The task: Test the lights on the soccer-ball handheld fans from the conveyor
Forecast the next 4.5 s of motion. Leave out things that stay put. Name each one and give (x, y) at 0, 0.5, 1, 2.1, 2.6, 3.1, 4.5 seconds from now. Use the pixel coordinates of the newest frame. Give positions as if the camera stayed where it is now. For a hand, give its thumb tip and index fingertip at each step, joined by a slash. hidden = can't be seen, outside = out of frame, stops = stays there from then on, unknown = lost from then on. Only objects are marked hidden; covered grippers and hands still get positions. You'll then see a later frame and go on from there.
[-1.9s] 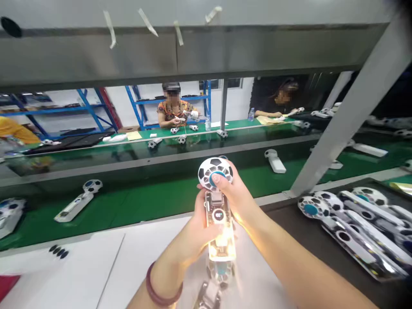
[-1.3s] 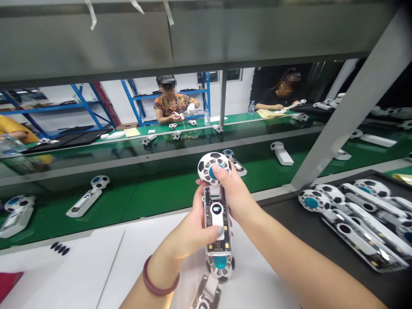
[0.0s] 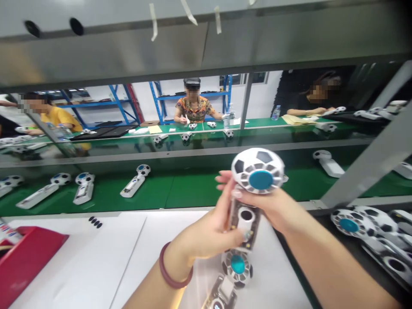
soccer-ball handheld fan: (135, 181) (135, 181) (135, 181) (204, 181) (238, 189) (242, 182) (234, 205)
soccer-ball handheld fan: (84, 187) (84, 187) (84, 187) (84, 187) hidden hidden (198, 221)
left hand: (247, 236)/(230, 177) (221, 210)/(236, 185) (188, 179)/(195, 170) (203, 196)/(200, 194) unknown

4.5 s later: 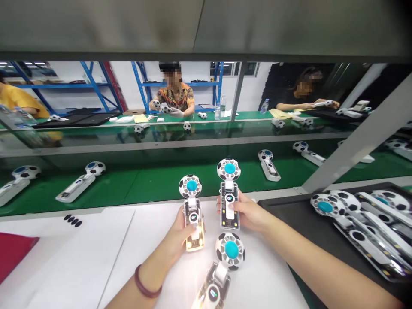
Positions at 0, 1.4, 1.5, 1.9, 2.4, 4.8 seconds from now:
soccer-ball handheld fan: (229, 195) (233, 190) (233, 191) (230, 193) (231, 190) (293, 172)
soccer-ball handheld fan: (192, 213) (194, 212) (194, 213) (195, 213) (194, 212) (195, 174)
left hand: (200, 223)/(195, 210) (199, 220)/(197, 210) (199, 220)/(196, 211) (201, 221)/(197, 211) (201, 226)/(195, 208) (200, 172)/(192, 164)
right hand: (228, 207)/(224, 193) (229, 200)/(229, 183) (229, 200)/(230, 184) (228, 203)/(227, 186) (229, 204)/(226, 186) (271, 167)/(277, 148)

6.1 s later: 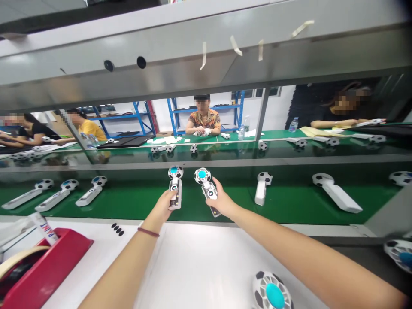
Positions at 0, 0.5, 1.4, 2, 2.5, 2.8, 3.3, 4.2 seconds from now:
soccer-ball handheld fan: (175, 187) (226, 226) (230, 215) stops
soccer-ball handheld fan: (209, 191) (271, 213) (273, 220) (282, 213) (280, 212) (281, 212) (279, 214) (276, 215)
left hand: (178, 188)/(178, 189) (204, 189)/(217, 205) (228, 222)/(224, 215) (230, 222)/(225, 214) (228, 221)/(225, 213) (230, 223)/(226, 214) (230, 225)/(227, 214) (231, 228)/(227, 215)
right hand: (206, 201)/(213, 179) (269, 180)/(254, 194) (263, 226)/(260, 215) (271, 224)/(267, 209) (270, 223)/(265, 207) (271, 224)/(266, 209) (271, 226)/(265, 211) (272, 230)/(262, 210)

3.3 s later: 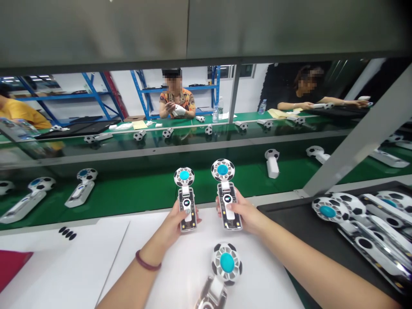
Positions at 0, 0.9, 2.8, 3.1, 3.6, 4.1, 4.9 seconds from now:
soccer-ball handheld fan: (186, 200) (186, 201) (147, 184) (169, 176) stops
soccer-ball handheld fan: (227, 195) (225, 196) (272, 173) (228, 170) stops
soccer-ball handheld fan: (81, 187) (81, 187) (81, 187) (81, 187) (117, 186) (103, 183) hidden
soccer-ball handheld fan: (27, 200) (27, 200) (27, 200) (27, 200) (27, 200) (27, 200) (155, 227)
left hand: (191, 210)/(191, 199) (192, 212)/(191, 200) (162, 178)/(158, 174) (169, 173)/(163, 168) (130, 187)/(122, 187) (118, 185)/(115, 190) (192, 203)/(191, 191)
right hand: (226, 206)/(225, 192) (226, 209)/(222, 191) (263, 161)/(258, 161) (235, 161)/(243, 151) (224, 180)/(224, 175) (209, 185)/(210, 175) (208, 207)/(202, 191)

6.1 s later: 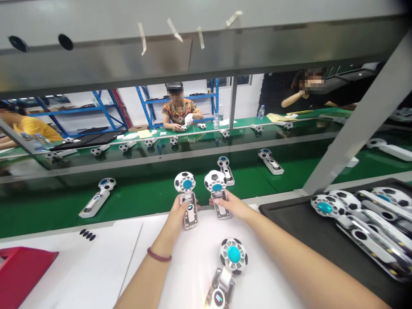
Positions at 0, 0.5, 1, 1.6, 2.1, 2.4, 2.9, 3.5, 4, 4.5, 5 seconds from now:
soccer-ball handheld fan: (218, 193) (218, 189) (218, 190) (218, 189) (217, 190) (218, 189) (217, 190) (226, 182) (238, 173) (246, 166) (253, 161)
soccer-ball handheld fan: (187, 200) (193, 200) (196, 202) (196, 202) (194, 198) (192, 197) (191, 197) (179, 193) (188, 181) (193, 174) (196, 170)
soccer-ball handheld fan: (97, 198) (97, 198) (97, 198) (97, 198) (97, 198) (97, 198) (97, 198) (97, 198) (97, 198) (150, 189) (173, 185)
left hand: (188, 197)/(188, 196) (198, 209)/(195, 196) (202, 211)/(198, 194) (202, 212)/(198, 192) (202, 208)/(194, 189) (201, 209)/(192, 188) (200, 209)/(192, 189) (190, 204)/(185, 184) unknown
right hand: (215, 198)/(215, 191) (215, 197)/(219, 187) (214, 199)/(216, 184) (215, 200)/(216, 184) (216, 203)/(216, 184) (216, 203)/(217, 184) (214, 206)/(216, 184) (231, 199)/(225, 177) unknown

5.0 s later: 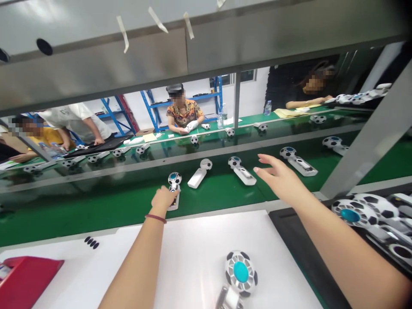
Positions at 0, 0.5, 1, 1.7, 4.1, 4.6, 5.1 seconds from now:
soccer-ball handheld fan: (174, 191) (198, 201) (230, 226) (251, 234) hidden hidden (225, 225)
left hand: (181, 188)/(176, 189) (211, 202)/(205, 199) (229, 224)/(221, 199) (239, 234)/(226, 202) unknown
right hand: (256, 169)/(257, 157) (225, 210)/(217, 180) (228, 218)/(223, 173) (246, 206)/(220, 177) unknown

